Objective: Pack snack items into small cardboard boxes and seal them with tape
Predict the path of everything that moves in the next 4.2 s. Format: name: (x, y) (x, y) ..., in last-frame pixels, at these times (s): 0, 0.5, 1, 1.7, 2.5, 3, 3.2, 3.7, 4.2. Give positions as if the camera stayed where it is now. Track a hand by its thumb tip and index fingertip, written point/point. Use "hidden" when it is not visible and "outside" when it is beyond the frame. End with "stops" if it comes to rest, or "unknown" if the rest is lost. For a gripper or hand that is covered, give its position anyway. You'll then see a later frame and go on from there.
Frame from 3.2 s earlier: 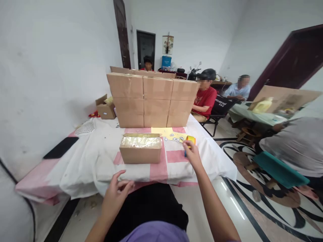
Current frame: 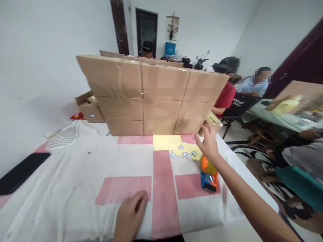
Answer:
small cardboard box with taped flaps: (91, 108) (91, 108) (78, 105) (130, 220) (145, 199) (152, 199) (150, 199) (151, 183) (152, 178)
left hand: (146, 200)/(147, 196) (94, 118)/(95, 116) (74, 104)/(74, 104) outside (100, 233)/(103, 220) outside/(118, 229) outside/(121, 221) (124, 212)/(123, 195) (127, 203)/(118, 188)
right hand: (194, 137)/(198, 128) (150, 205)/(145, 185) unknown

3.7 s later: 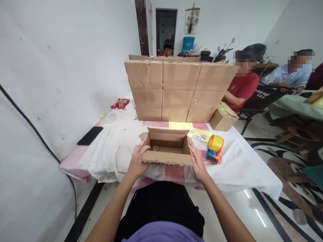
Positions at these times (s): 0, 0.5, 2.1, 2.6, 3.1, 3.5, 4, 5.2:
red snack packet: (121, 104) (121, 104) (121, 104) (117, 99) (111, 91) (160, 124) (172, 143) hidden
left hand: (151, 157)/(151, 147) (152, 154)/(147, 144) (120, 108)/(121, 110) unknown

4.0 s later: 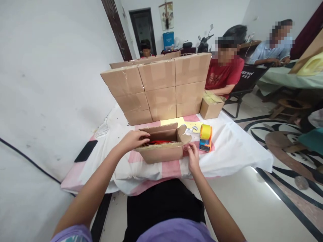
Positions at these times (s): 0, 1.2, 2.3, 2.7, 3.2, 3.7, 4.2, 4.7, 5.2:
orange and blue tape dispenser with yellow roll: (205, 138) (205, 138) (202, 141) (203, 146) (196, 164) (207, 156) (209, 184) (211, 227) (191, 193)
left hand: (146, 139)/(147, 136) (150, 147)/(155, 140) (162, 145)/(162, 136) (167, 149)/(168, 141) (191, 175)/(192, 182) (191, 198)/(192, 205) (189, 205)/(189, 212) (149, 185)/(151, 185) (157, 176)/(154, 161)
right hand: (188, 147)/(187, 145) (194, 136)/(194, 131) (202, 136)/(201, 137) (210, 141)/(203, 140) (204, 166)/(194, 167) (227, 154)/(214, 156) unknown

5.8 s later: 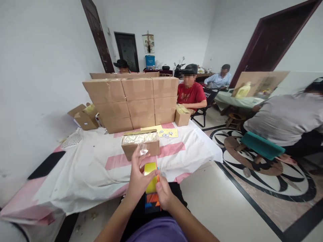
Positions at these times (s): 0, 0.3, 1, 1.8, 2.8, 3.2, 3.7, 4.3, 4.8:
orange and blue tape dispenser with yellow roll: (151, 186) (153, 184) (184, 137) stops
strip of clear tape: (143, 150) (152, 153) (147, 155) (140, 144) (141, 135) hidden hidden hidden hidden
left hand: (158, 168)/(139, 146) (161, 167)/(149, 149) (139, 151)/(145, 153) (141, 148)/(142, 147) (140, 141)/(142, 140) (142, 145)/(142, 142) (143, 147)/(141, 143) stops
right hand: (157, 182)/(147, 174) (154, 179)/(146, 171) (185, 128)/(186, 130) (138, 138)/(141, 141) (139, 132)/(142, 132) (148, 128)/(151, 126) (165, 135)/(164, 133) (163, 132)/(163, 133) (165, 130)/(164, 131)

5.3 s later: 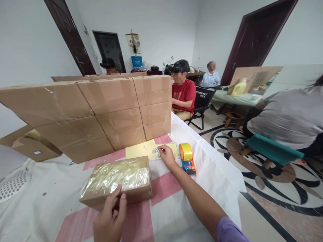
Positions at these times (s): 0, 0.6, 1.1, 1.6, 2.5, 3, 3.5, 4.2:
small cardboard box with taped flaps: (118, 183) (119, 183) (120, 183) (120, 182) (122, 179) stops
small white sticker label: (158, 149) (159, 150) (159, 149) (164, 149) (152, 172) stops
right hand: (160, 150)/(157, 151) (159, 150)/(160, 150) (159, 150)/(161, 148) (163, 151)/(163, 149) (156, 174)/(153, 173) (153, 174)/(152, 173) (152, 174)/(152, 174) (152, 173)/(148, 175)

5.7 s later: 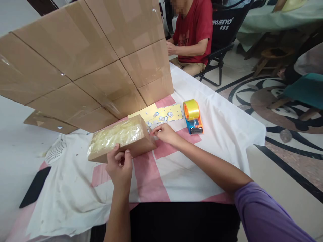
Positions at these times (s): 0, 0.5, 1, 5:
small cardboard box with taped flaps: (122, 140) (121, 140) (122, 138) (170, 73)
small white sticker label: (151, 134) (150, 134) (150, 131) (176, 80)
left hand: (128, 151)/(118, 144) (128, 151)/(118, 144) (124, 150)/(118, 145) (70, 171)/(72, 181)
right hand: (156, 134)/(149, 136) (154, 136)/(144, 131) (155, 136)/(144, 130) (181, 120)/(181, 115)

